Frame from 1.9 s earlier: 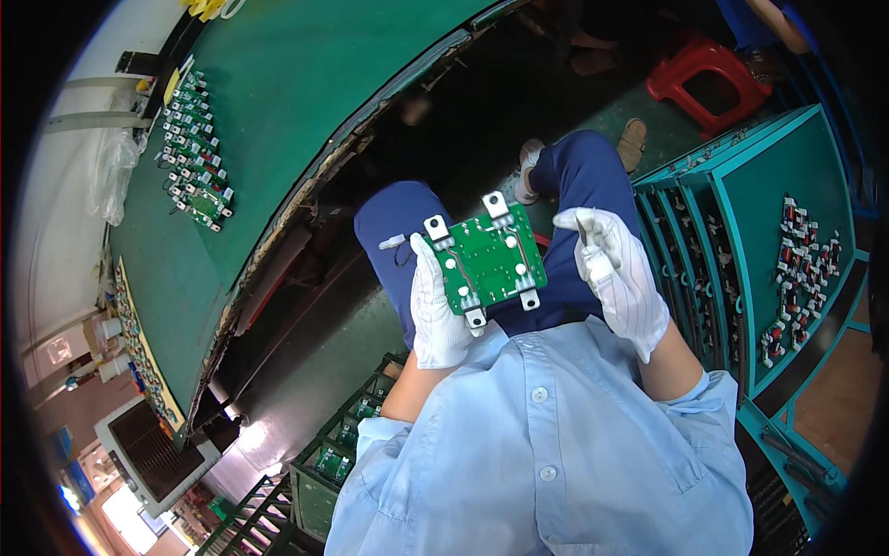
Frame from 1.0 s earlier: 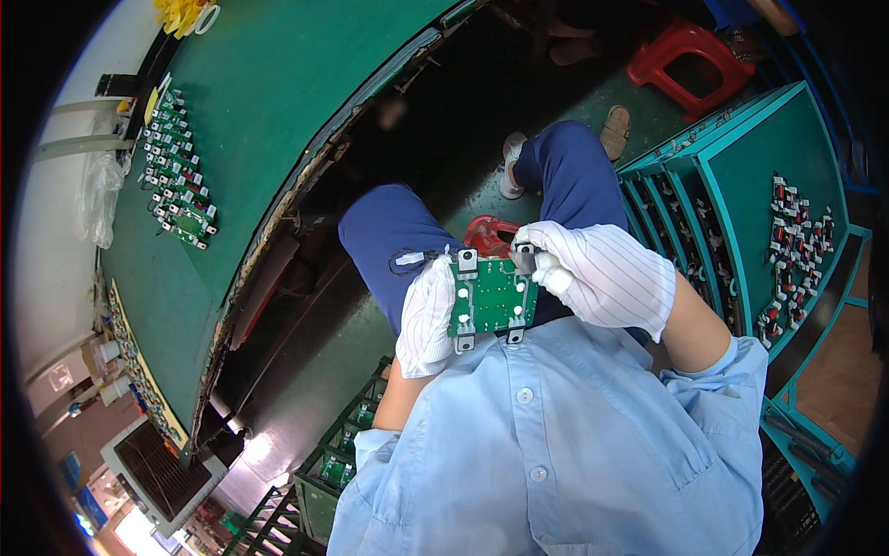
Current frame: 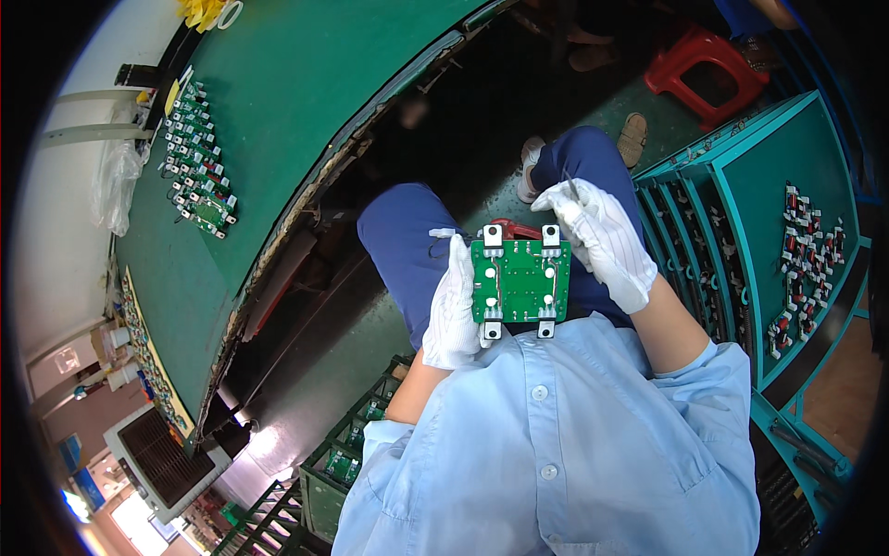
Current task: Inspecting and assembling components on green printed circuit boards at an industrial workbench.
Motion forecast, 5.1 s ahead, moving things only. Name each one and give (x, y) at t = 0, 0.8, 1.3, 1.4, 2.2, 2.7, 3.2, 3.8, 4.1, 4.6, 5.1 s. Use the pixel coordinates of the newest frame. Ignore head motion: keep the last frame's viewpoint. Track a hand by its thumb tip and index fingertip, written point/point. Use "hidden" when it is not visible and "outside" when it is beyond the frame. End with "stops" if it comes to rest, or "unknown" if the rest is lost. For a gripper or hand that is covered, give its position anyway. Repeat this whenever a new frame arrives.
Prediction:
green circuit board with metal tabs: (520, 281) (521, 266) (459, 276) (380, 269) (233, 230) (228, 225) (230, 216) (213, 240) stops
green circuit board with metal tabs: hidden hidden hidden hidden hidden hidden hidden (773, 331) (764, 333) (766, 269) (502, 249)
metal blade with taped handle: (576, 199) (560, 184) (500, 225) (496, 214) (502, 207) (537, 202) hidden hidden hidden hidden (588, 246)
left hand: (444, 244)/(495, 241) (442, 239)/(502, 231) (409, 252)/(430, 231) (323, 261)/(353, 234) (196, 232)/(213, 234) (195, 221)/(204, 231) (189, 218)/(223, 225) (296, 208)/(308, 184) (342, 187)/(357, 168) (446, 197)/(464, 183) (403, 238)/(482, 183)
right hand: (557, 200)/(544, 206) (550, 188)/(521, 203) (488, 222)/(476, 241) (483, 218)/(473, 238) (491, 209)/(484, 230) (525, 203)/(513, 221) (553, 201)/(541, 209) (772, 335)/(774, 341) (760, 341)/(757, 349) (776, 288)/(775, 285) (557, 248)/(559, 229)

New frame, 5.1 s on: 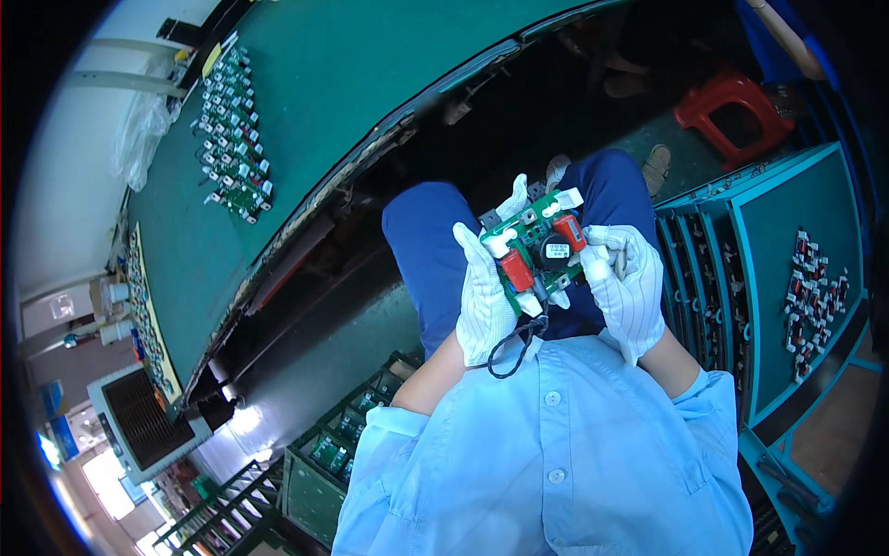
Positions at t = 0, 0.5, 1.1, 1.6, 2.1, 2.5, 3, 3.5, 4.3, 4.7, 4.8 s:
green circuit board with metal tabs: (536, 250) (547, 262) (554, 267) (523, 276) (526, 272) (526, 269) (537, 262) (554, 254) (545, 265) (532, 262) (532, 262)
metal blade with taped handle: (615, 259) (659, 266) (637, 233) (611, 246) (598, 254) (595, 256) (604, 257) (617, 244) (612, 255) (602, 259) (603, 258)
left hand: (447, 224)/(523, 186) (459, 212)/(537, 210) (466, 201)/(533, 190) (433, 217)/(503, 195) (470, 212)/(545, 221) (457, 234)/(512, 219) (462, 238)/(515, 225) (495, 239)/(528, 222) (525, 273)/(524, 238) (437, 222)/(520, 216) (443, 222)/(523, 220)
right hand: (587, 256)/(591, 240) (617, 260)/(613, 234) (623, 232)/(583, 218) (596, 239)/(566, 241) (580, 259)/(559, 255) (586, 254)/(569, 272) (595, 254)/(577, 281) (610, 250)/(585, 261) (599, 260)/(571, 249) (590, 261)/(562, 242) (591, 257)/(563, 240)

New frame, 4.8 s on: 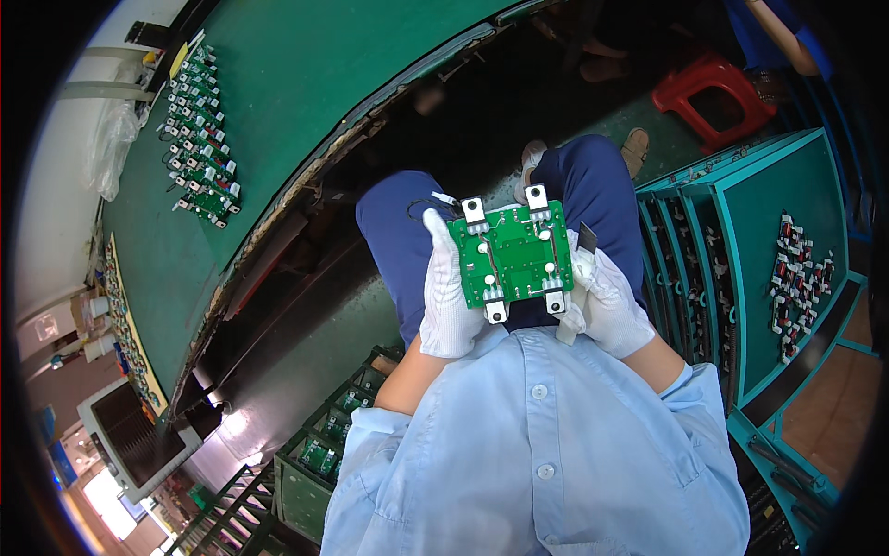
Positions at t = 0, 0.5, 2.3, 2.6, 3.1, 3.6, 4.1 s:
green circuit board with metal tabs: (511, 254) (459, 217) (447, 214) (445, 217) (443, 220) (440, 223) (455, 239)
metal blade with taped handle: (586, 249) (524, 282) (526, 262) (548, 265) (506, 289) (543, 267) (524, 265)
left hand: (417, 216)/(501, 210) (378, 246)/(424, 212) (404, 233)/(375, 206) (433, 240)/(359, 220) unknown
right hand: (574, 248)/(543, 231) (524, 295)/(517, 253) (530, 273)/(513, 236) (547, 273)/(527, 234) (509, 297)/(501, 262) (550, 275)/(539, 241) (527, 280)/(522, 240)

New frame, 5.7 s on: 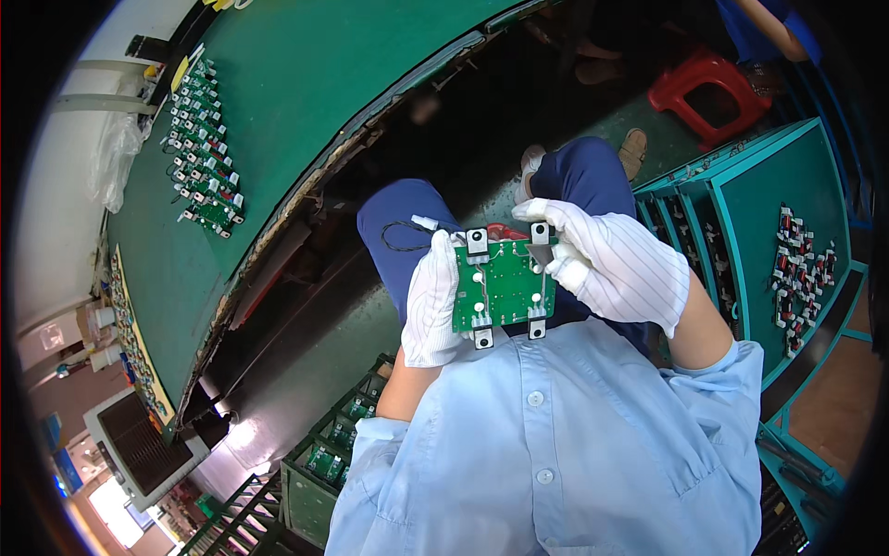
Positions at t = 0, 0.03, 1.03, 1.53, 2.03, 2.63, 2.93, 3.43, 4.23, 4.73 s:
green circuit board with metal tabs: (503, 284) (502, 283) (495, 285) (518, 294) (519, 309) (521, 278) (510, 252) (510, 245) (495, 278) (493, 268)
metal blade with taped handle: (550, 257) (549, 258) (542, 260) (537, 258) (541, 285) (569, 163) (561, 198) (578, 193) (567, 270) (559, 270)
left hand: (424, 234)/(487, 242) (424, 235)/(486, 243) (423, 240)/(471, 242) (464, 226)/(517, 238) (476, 232)/(507, 239) (462, 205)/(520, 224) (438, 203)/(492, 209) (431, 196)/(505, 203) (445, 265)/(462, 251) (431, 246)/(469, 231)
right hand: (564, 256)/(542, 200) (562, 260)/(540, 207) (555, 262)/(544, 234) (556, 259)/(524, 215) (555, 285)/(529, 252) (564, 164)/(548, 151) (562, 179)/(537, 185) (571, 181)/(563, 157) (529, 314)/(521, 233) (518, 306)/(512, 231)

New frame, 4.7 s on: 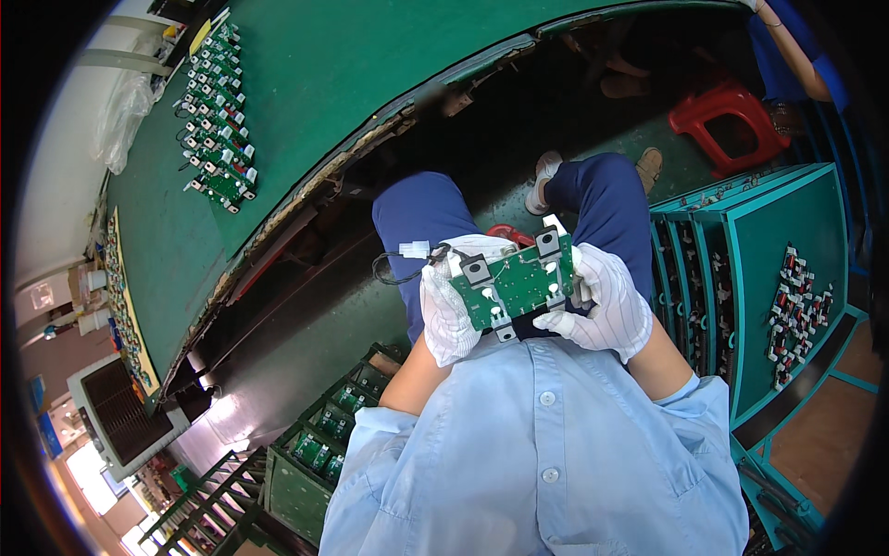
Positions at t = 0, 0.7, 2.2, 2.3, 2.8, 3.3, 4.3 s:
green circuit board with metal tabs: (219, 189) (219, 189) (232, 172) (230, 172) (225, 132) hidden hidden
green circuit board with metal tabs: (515, 284) (361, 260) (233, 193) (231, 193) (226, 147) (206, 158) (228, 149)
green circuit board with metal tabs: hidden hidden hidden hidden hidden (793, 326) (760, 344)
metal blade with taped handle: (582, 293) (499, 298) (503, 252) (503, 253) (519, 250) (622, 229) hidden
stacked row of green circuit boards: (215, 110) (215, 110) (210, 111) (209, 111) (204, 90) (217, 89) (217, 89)
left hand: (453, 253)/(492, 242) (307, 239)/(349, 211) (260, 185)/(192, 203) (261, 181)/(193, 201) (259, 127)/(191, 163) (195, 172)/(175, 194) (342, 142)/(318, 119)
right hand: (537, 325)/(541, 250) (479, 310)/(465, 253) (494, 263)/(491, 239) (492, 264)/(488, 241) (506, 257)/(505, 233) (612, 229)/(619, 211) (750, 351)/(750, 357)

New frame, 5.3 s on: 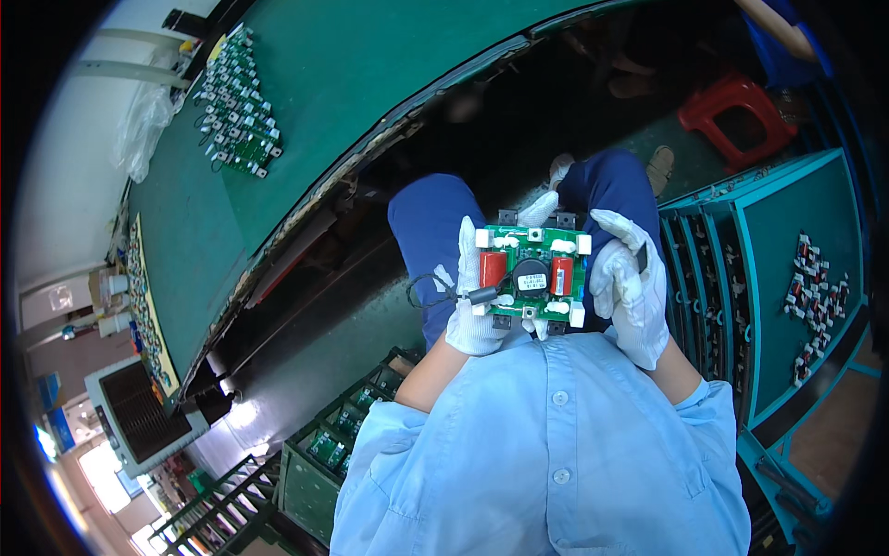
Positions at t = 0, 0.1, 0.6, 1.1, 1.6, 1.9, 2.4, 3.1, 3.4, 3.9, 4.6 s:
green circuit board with metal tabs: (531, 277) (544, 276) (551, 270) (584, 246) (590, 253) (612, 253) (572, 252) (588, 247) (591, 250) (576, 255) (577, 258)
metal blade with taped handle: (639, 264) (641, 260) (629, 263) (610, 228) (602, 231) (640, 222) (607, 245) (634, 232) (638, 233) (637, 234) (643, 242)
left hand: (451, 215)/(538, 205) (464, 208)/(552, 202) (482, 222)/(538, 214) (536, 243)/(542, 201) (556, 268)/(576, 217) (572, 303)/(570, 241) (535, 287)/(563, 251) (494, 241)/(544, 227) (502, 238)/(556, 229) (554, 279)/(552, 238) (519, 237)/(564, 236)
right hand: (618, 257)/(599, 219) (619, 252)/(597, 220) (608, 256)/(575, 223) (598, 224)/(573, 224) (585, 231)/(562, 227) (626, 223)/(597, 215) (603, 245)/(574, 242) (619, 233)/(591, 222) (622, 236)/(595, 220) stops

